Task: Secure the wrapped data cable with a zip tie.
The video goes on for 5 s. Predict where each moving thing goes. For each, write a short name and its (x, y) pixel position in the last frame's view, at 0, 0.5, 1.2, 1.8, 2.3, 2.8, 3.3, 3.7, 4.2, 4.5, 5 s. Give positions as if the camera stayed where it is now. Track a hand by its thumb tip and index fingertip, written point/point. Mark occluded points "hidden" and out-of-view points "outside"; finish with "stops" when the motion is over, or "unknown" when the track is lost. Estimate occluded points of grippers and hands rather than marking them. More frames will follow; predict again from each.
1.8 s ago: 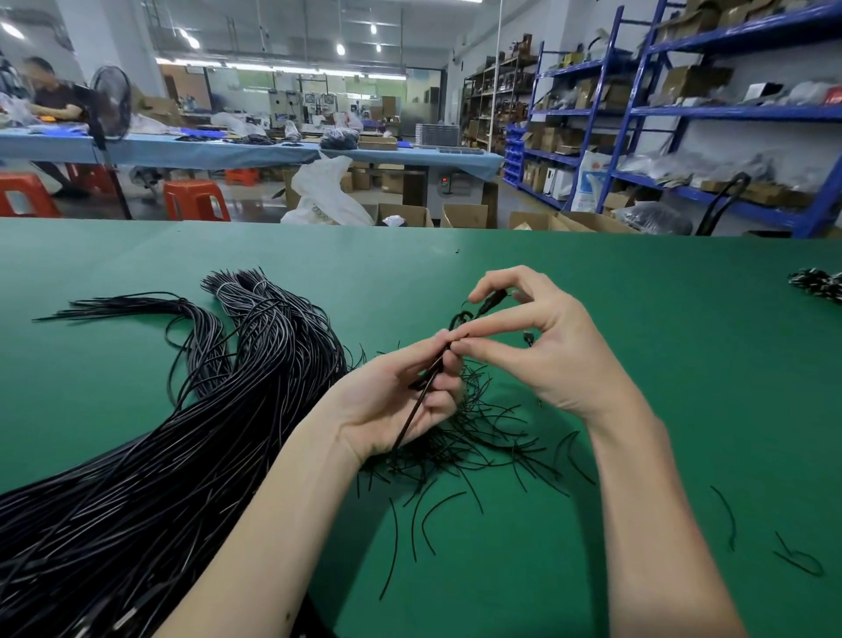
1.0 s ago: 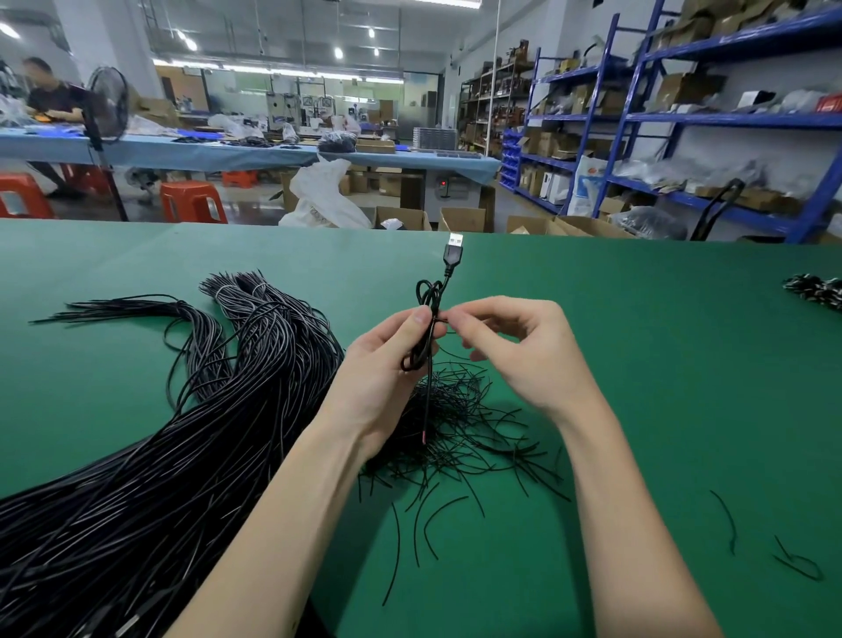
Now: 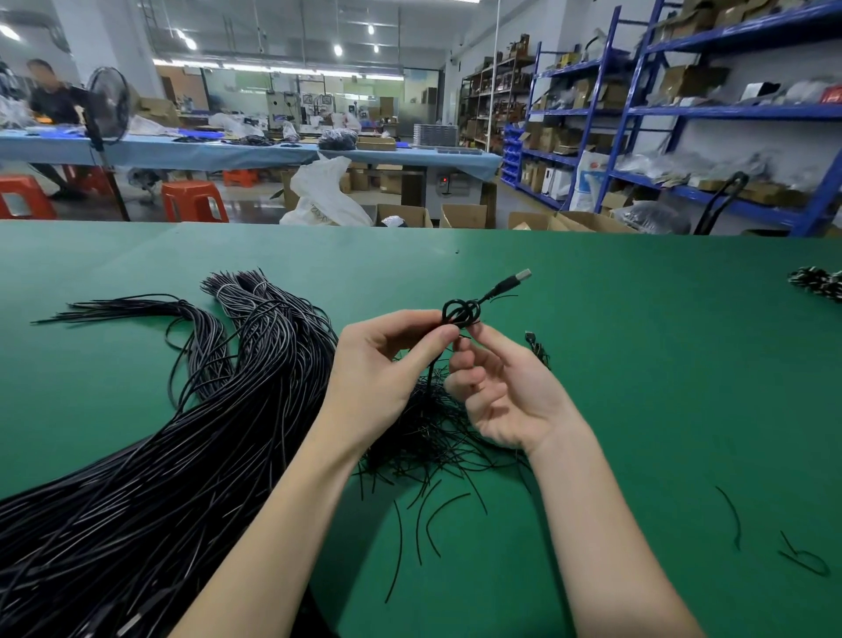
black USB data cable: (459, 316) (467, 321) (416, 321) (432, 309) (449, 310) (418, 309) (426, 313) (410, 320) (422, 318) (423, 321) (405, 314)
short black twist tie: (471, 330) (471, 336) (426, 321) (444, 319) (449, 324) (429, 306) (440, 315) (422, 323) (439, 321) (438, 329) (425, 319)
left hand: (454, 333)/(451, 316) (459, 336)/(463, 319) (423, 309)/(426, 317) (431, 316)/(431, 300) (437, 324)/(440, 306) (426, 301)/(433, 308) (432, 311)/(435, 304) (417, 315)/(412, 315) (431, 313)/(428, 303) (431, 319)/(430, 307) (417, 309)/(414, 304)
right hand: (463, 325)/(457, 349) (471, 340)/(459, 337) (426, 326)/(432, 333) (449, 310)/(432, 333) (449, 330)/(441, 320) (437, 311)/(435, 314) (443, 318)/(435, 329) (426, 329)/(435, 335) (441, 321)/(428, 342) (441, 329)/(432, 347) (433, 308)/(430, 330)

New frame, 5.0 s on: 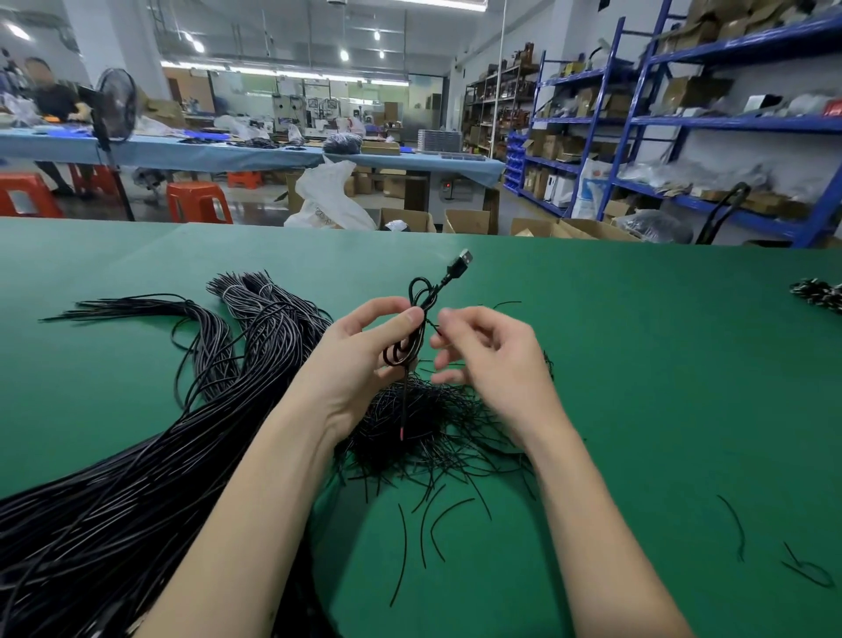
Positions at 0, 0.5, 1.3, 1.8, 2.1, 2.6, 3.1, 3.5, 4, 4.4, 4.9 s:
black USB data cable: (414, 320) (423, 326) (418, 320) (419, 320) (420, 324) (411, 321) (417, 319) (425, 328) (445, 340) (450, 341) (454, 355)
short black twist tie: (433, 325) (439, 328) (440, 319) (442, 318) (434, 318) (433, 320) (440, 318) (446, 329) (452, 351) hidden hidden
left hand: (426, 314)/(423, 309) (430, 322)/(430, 309) (424, 314)/(419, 303) (421, 314)/(418, 300) (430, 318)/(423, 307) (423, 316)/(417, 304) (425, 313)/(420, 301) (431, 323)/(435, 314) (451, 332)/(443, 325) (435, 348)/(429, 335) (450, 350)/(453, 356)
right hand: (441, 313)/(438, 335) (431, 323)/(435, 344) (445, 320)/(432, 337) (444, 311)/(432, 334) (433, 320)/(441, 332) (446, 316)/(429, 338) (442, 317)/(430, 333) (446, 331)/(440, 347) (462, 312)/(450, 320) (466, 333)/(459, 334) (463, 318)/(457, 315)

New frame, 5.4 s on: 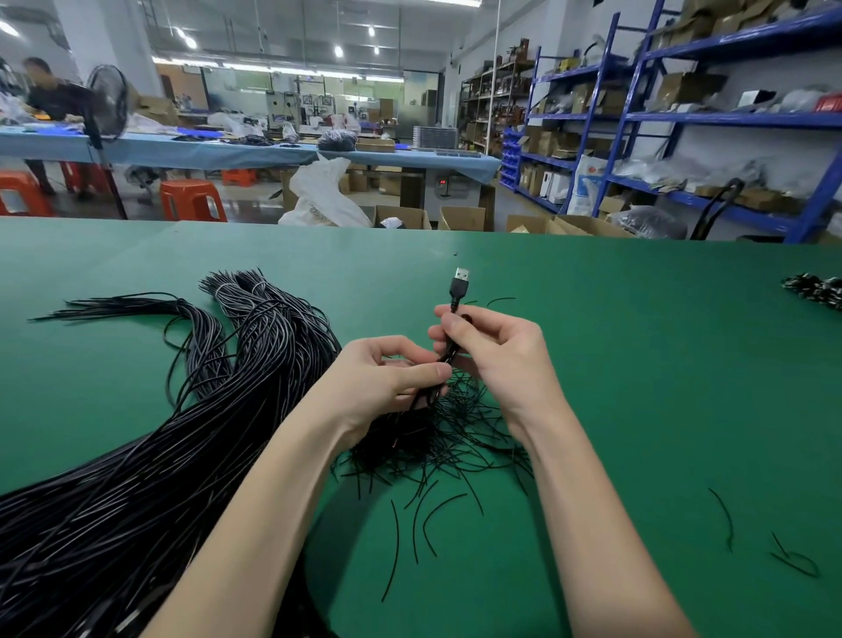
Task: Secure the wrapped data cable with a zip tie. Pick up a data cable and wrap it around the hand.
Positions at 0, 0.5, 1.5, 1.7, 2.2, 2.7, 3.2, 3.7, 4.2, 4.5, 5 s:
black USB data cable: (446, 359) (459, 363) (503, 361) (533, 349) (543, 353) (548, 357) (555, 361) stops
black USB data cable: hidden hidden hidden hidden hidden hidden hidden hidden (361, 337) (444, 399) (497, 338)
left hand: (451, 375)/(439, 370) (462, 364)/(459, 363) (404, 356)/(409, 356) (431, 368)/(432, 370) (445, 375)/(443, 377) (440, 372)/(440, 375) (383, 356)/(378, 360) (346, 364)/(345, 362) (471, 394)/(480, 380) (409, 413)/(388, 438) (457, 332)/(466, 335)
right hand: (445, 318)/(440, 313) (466, 312)/(448, 320) (505, 356)/(500, 339) (539, 344)/(541, 338) (553, 359)/(551, 335) (508, 330)/(500, 322) (423, 379)/(412, 373) (413, 378)/(400, 378) (476, 323)/(447, 328) (546, 345)/(525, 339) (378, 412)/(366, 412)

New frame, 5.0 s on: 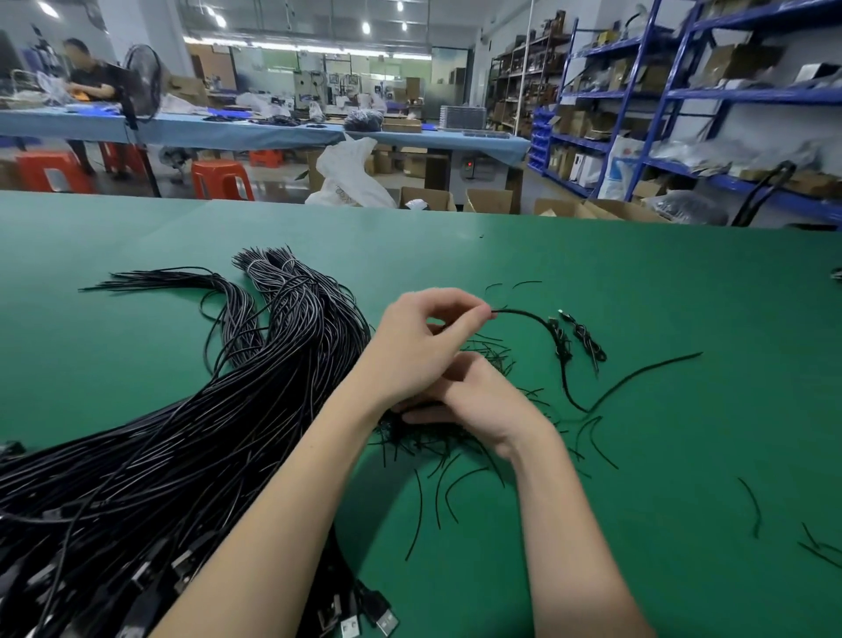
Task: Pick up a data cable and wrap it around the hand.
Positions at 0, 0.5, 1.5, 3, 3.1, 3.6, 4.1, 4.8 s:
black USB data cable: (526, 316) (523, 320) (414, 355) (442, 352) (439, 348) (404, 384) (412, 330) (426, 403)
left hand: (486, 308)/(494, 312) (438, 299)/(444, 312) (394, 259)/(449, 269) (426, 246)/(507, 276) (406, 243)/(495, 265) (444, 285)/(513, 376) (461, 310)/(490, 343) (485, 337)/(505, 441)
right hand: (405, 385)/(394, 384) (443, 310)/(431, 306) (404, 366)/(387, 414) (452, 333)/(464, 366) (447, 329)/(460, 373) (436, 357)/(450, 402) (460, 325)/(449, 321) (458, 404)/(459, 420)

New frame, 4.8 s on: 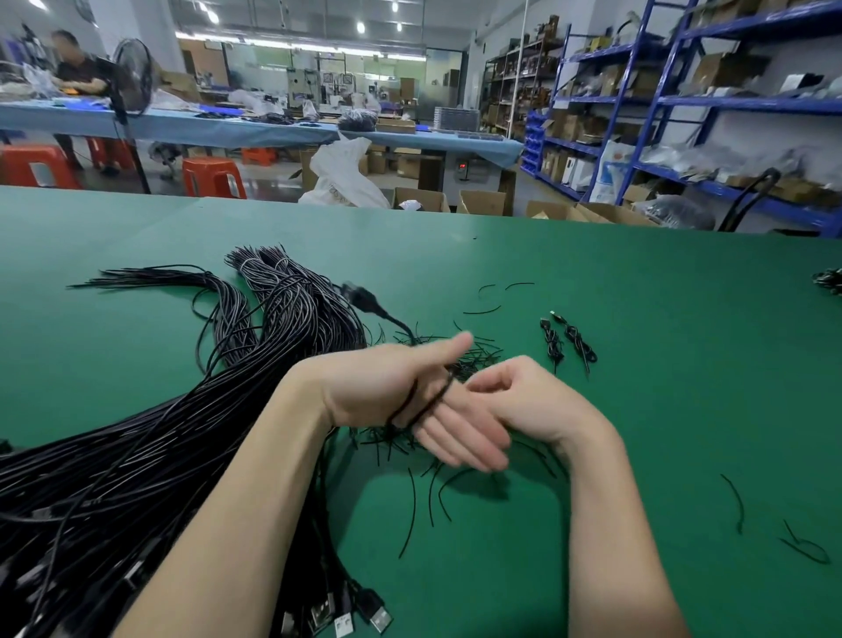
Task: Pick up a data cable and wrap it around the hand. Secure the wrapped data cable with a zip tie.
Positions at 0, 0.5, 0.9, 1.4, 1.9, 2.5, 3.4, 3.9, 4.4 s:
black USB data cable: (421, 401) (415, 319) (423, 392) (424, 332) (423, 338) (450, 357) (457, 374) (446, 369) (445, 371)
left hand: (480, 336)/(498, 439) (393, 264)/(464, 281) (476, 333)/(495, 438) (421, 273)/(467, 317) (432, 282)/(446, 315) (490, 361)/(468, 400) (477, 357)/(467, 391) (468, 358)/(454, 383) (479, 339)/(457, 379)
right hand: (452, 403)/(454, 418) (430, 331)/(423, 337) (448, 401)/(446, 417) (445, 327)/(434, 322) (430, 382)/(426, 384) (484, 330)/(442, 326) (466, 358)/(473, 325) (466, 363)/(460, 355) (467, 353)/(464, 355)

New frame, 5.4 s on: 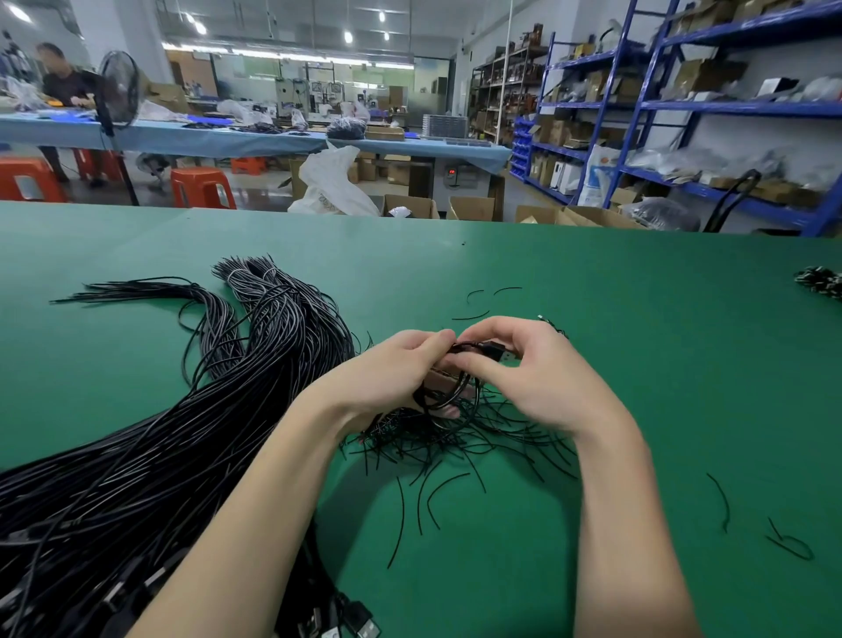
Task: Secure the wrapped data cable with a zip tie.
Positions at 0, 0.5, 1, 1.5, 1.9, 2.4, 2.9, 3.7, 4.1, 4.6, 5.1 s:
black USB data cable: (447, 375) (434, 369) (449, 357) (447, 362) (451, 363) (454, 355) (485, 329) (414, 317) (403, 313) (435, 313) (452, 317)
short black twist tie: hidden hidden hidden hidden hidden hidden hidden hidden hidden (443, 337) (431, 313)
left hand: (459, 331)/(477, 368) (456, 340)/(459, 369) (453, 325)/(455, 343) (453, 329)/(469, 359) (468, 345)/(488, 370) (467, 349)/(472, 368) (469, 340)/(477, 368) (406, 329)/(417, 340) (395, 327)/(405, 341) (427, 321)/(431, 346) (443, 325)/(438, 355)
right hand: (449, 356)/(457, 347) (457, 354)/(458, 351) (454, 328)/(446, 346) (457, 325)/(450, 331) (473, 327)/(457, 341) (464, 329)/(450, 341) (467, 324)/(455, 346) (450, 423)/(444, 411) (464, 422)/(458, 429) (447, 338)/(441, 325) (448, 333)/(452, 340)

